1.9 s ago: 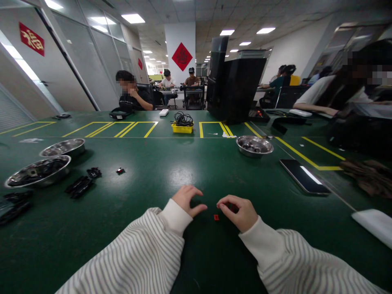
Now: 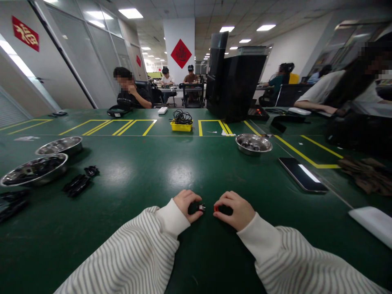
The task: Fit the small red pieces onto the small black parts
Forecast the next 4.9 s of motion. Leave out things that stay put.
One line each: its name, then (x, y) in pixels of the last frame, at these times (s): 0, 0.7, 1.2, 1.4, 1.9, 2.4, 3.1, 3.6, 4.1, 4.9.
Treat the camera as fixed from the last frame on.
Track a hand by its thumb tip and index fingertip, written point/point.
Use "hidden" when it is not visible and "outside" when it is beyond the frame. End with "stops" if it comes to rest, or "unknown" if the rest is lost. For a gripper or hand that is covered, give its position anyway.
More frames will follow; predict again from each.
left hand: (199, 213)/(201, 202) (202, 211)/(203, 209) (205, 214)/(207, 211) stops

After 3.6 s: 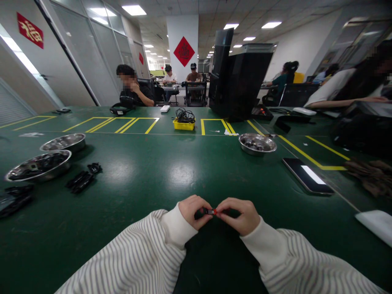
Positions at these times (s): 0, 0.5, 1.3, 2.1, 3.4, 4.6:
small black switch part with metal pins: (209, 212) (209, 211) (209, 212) (209, 213) hidden (122, 168)

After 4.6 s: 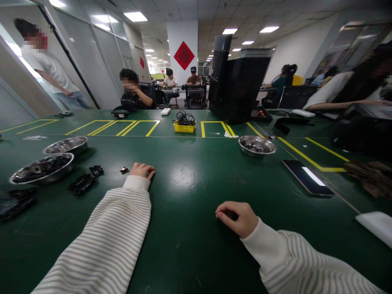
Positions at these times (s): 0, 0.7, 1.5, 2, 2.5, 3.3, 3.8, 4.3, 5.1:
small black switch part with metal pins: (124, 170) (124, 170) (163, 184) (189, 193) (209, 219) stops
left hand: (154, 172)/(153, 170) (221, 226)/(222, 215) unknown
right hand: (219, 213)/(217, 216) (225, 208)/(222, 209) (223, 209)/(220, 211) (216, 223)/(214, 213) (216, 222)/(215, 218) (216, 221)/(215, 219) (215, 222)/(215, 218) (217, 218)/(214, 217) (218, 219)/(215, 218)

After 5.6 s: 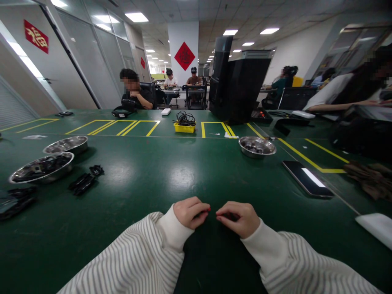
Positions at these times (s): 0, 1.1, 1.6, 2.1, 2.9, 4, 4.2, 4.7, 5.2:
small red plastic piece: hidden (149, 163) (149, 163) (149, 163) (149, 163) (149, 163) (151, 165) (175, 181) (216, 209)
small black switch part with metal pins: hidden (135, 165) (123, 169) (125, 168) (206, 209) stops
left hand: (205, 211)/(210, 207) (139, 165)/(136, 162) (129, 168)/(125, 164) (128, 167)/(125, 165) (203, 211)/(208, 203) (148, 165)/(147, 159) (150, 166)/(149, 165) (174, 173)/(174, 172) (213, 213)/(220, 203)
right hand: (218, 216)/(217, 216) (219, 217)/(217, 218) (219, 217)/(217, 218) (219, 218)/(216, 219) (220, 213)/(217, 214) (219, 214)/(216, 215) (219, 214)/(215, 215) (219, 214)/(216, 216) (227, 205)/(221, 204)

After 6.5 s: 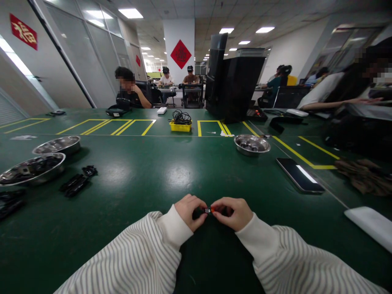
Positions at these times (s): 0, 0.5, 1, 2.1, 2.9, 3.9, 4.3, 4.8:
small red plastic piece: (213, 209) (213, 211) (213, 212) hidden hidden (146, 164) (168, 180) (212, 210)
small black switch part with metal pins: (207, 211) (207, 210) (207, 213) hidden hidden hidden (130, 167) (130, 167)
left hand: (204, 214)/(206, 210) (205, 213)/(208, 209) (207, 215)/(208, 212) (207, 213)/(212, 207) (146, 166)/(146, 163) (144, 165)/(142, 158) (156, 169)/(157, 168) (209, 214)/(217, 209)
right hand: (215, 213)/(211, 210) (214, 214)/(212, 210) (214, 215)/(211, 211) (215, 212)/(213, 212) (216, 210)/(213, 210) (215, 210)/(212, 211) (215, 211)/(212, 212) (219, 204)/(217, 203)

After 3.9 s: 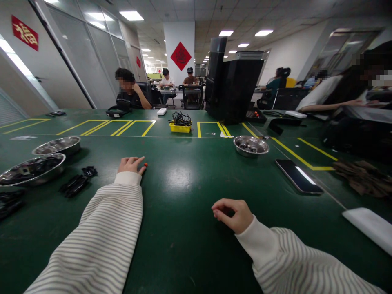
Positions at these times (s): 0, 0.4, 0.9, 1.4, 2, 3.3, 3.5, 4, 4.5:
small red plastic piece: (146, 165) (168, 180) (212, 211) (213, 212) (212, 213) stops
small black switch part with metal pins: hidden (130, 168) (130, 168) (130, 168) (131, 168) (201, 212) (202, 213) stops
left hand: (144, 166)/(142, 159) (155, 170)/(157, 169) (208, 214)/(217, 210) (178, 185)/(180, 174) (132, 168)/(130, 168) (199, 215)/(200, 211) (201, 216)/(203, 213) (204, 218)/(205, 215) (204, 218)/(206, 214)
right hand: (215, 211)/(212, 212) (214, 212)/(212, 212) (219, 204)/(216, 204) (217, 207)/(214, 206) (214, 218)/(211, 209) (215, 215)/(212, 214) (213, 216)/(211, 214) stops

